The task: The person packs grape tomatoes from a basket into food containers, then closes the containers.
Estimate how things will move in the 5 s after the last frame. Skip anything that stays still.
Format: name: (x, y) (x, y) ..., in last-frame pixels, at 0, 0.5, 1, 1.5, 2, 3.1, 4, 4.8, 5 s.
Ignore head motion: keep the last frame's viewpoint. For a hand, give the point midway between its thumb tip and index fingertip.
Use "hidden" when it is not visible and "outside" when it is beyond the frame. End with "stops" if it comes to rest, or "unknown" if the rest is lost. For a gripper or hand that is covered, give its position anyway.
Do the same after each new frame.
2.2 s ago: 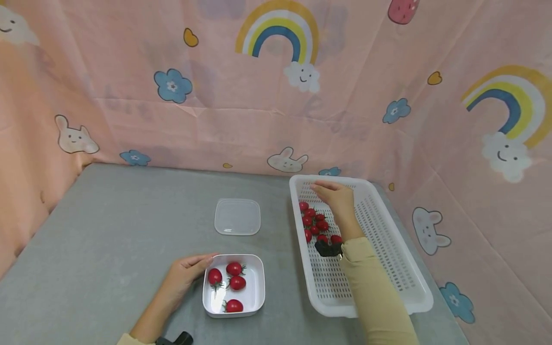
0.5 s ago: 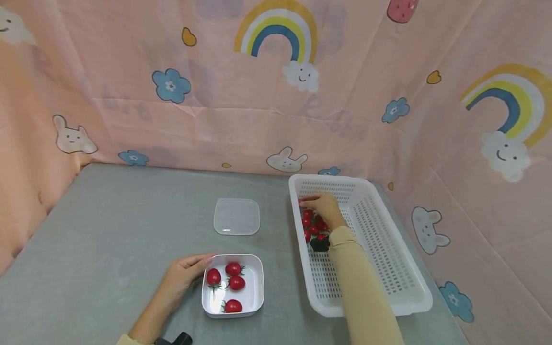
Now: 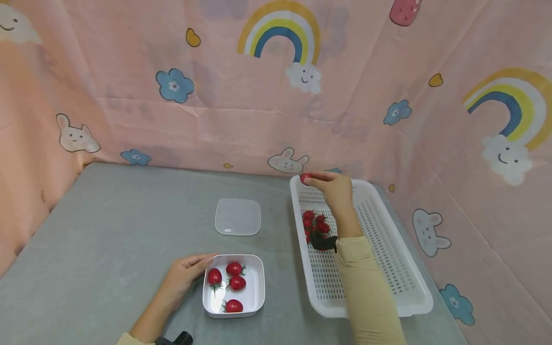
red grape tomato: (305, 178) (275, 206) (242, 245) (222, 280) (215, 292) (218, 296) stops
right hand: (314, 175) (284, 203) (251, 243) (228, 278) (222, 291) (300, 205) (334, 204) (328, 215) (326, 215)

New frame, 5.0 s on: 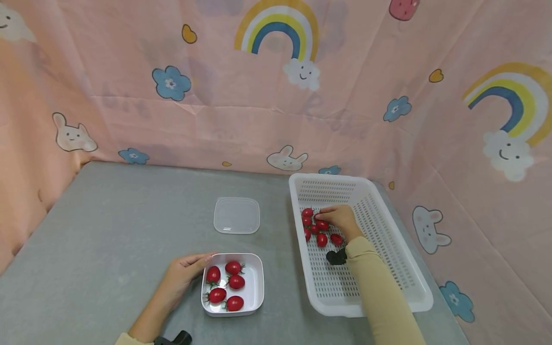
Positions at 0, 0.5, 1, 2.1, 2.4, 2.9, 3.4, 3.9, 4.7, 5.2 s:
red grape tomato: (319, 217) (322, 199) (287, 203) (227, 269) (224, 273) (224, 275) (223, 282) stops
right hand: (326, 213) (332, 195) (297, 199) (233, 266) (231, 269) (230, 270) (231, 267) (231, 267) (321, 192) (326, 191)

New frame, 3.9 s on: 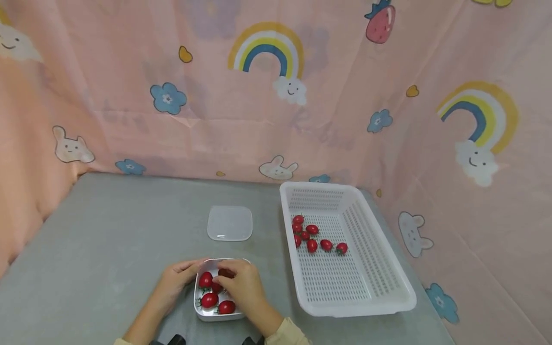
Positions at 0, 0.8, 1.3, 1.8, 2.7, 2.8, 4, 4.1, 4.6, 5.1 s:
red grape tomato: (298, 219) (298, 219) (298, 219) (298, 219) (298, 220) (298, 218) (275, 207) (269, 211) (246, 231) (233, 249)
right hand: (223, 271) (309, 197) (316, 197) (312, 206) (306, 214) (306, 212) (284, 204) (279, 207) (256, 226) (242, 243)

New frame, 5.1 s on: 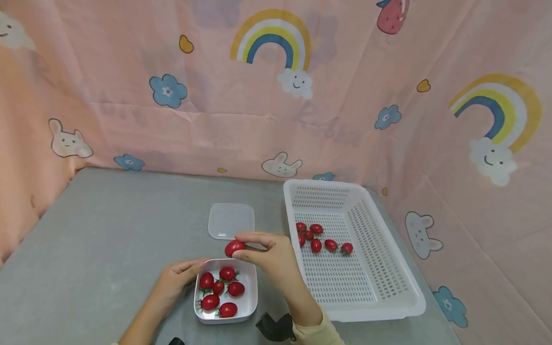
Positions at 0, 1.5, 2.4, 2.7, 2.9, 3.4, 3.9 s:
red grape tomato: (235, 249) (218, 277) stops
right hand: (244, 243) (228, 266) (307, 198) (316, 197) (321, 200) (326, 215) (323, 223)

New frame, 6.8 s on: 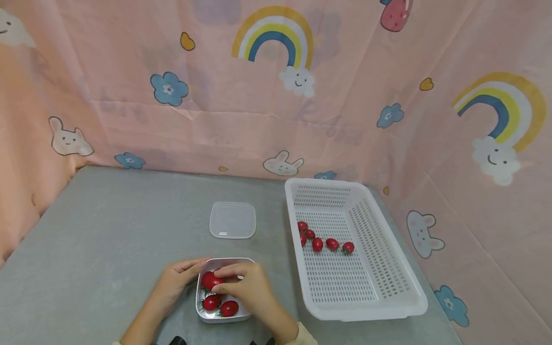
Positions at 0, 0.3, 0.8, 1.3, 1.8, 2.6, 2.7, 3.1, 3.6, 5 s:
red grape tomato: (302, 225) (302, 225) (302, 225) (302, 225) (302, 225) (302, 225) (302, 225) (302, 225) (302, 225) (248, 244)
right hand: (222, 280) (219, 285) (219, 284) (269, 229) (310, 200) (318, 207) (317, 210) (311, 217) (308, 221) (259, 242)

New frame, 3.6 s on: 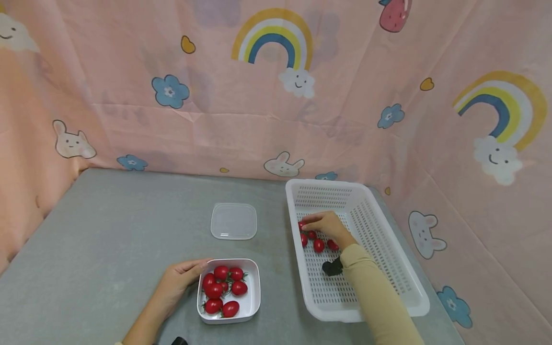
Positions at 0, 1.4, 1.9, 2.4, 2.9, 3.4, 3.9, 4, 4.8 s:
red grape tomato: (303, 226) (249, 244) (222, 271) (220, 278) stops
right hand: (309, 222) (259, 242) (231, 269) (228, 273) (287, 223) (320, 212) (320, 213) (320, 214) (318, 225)

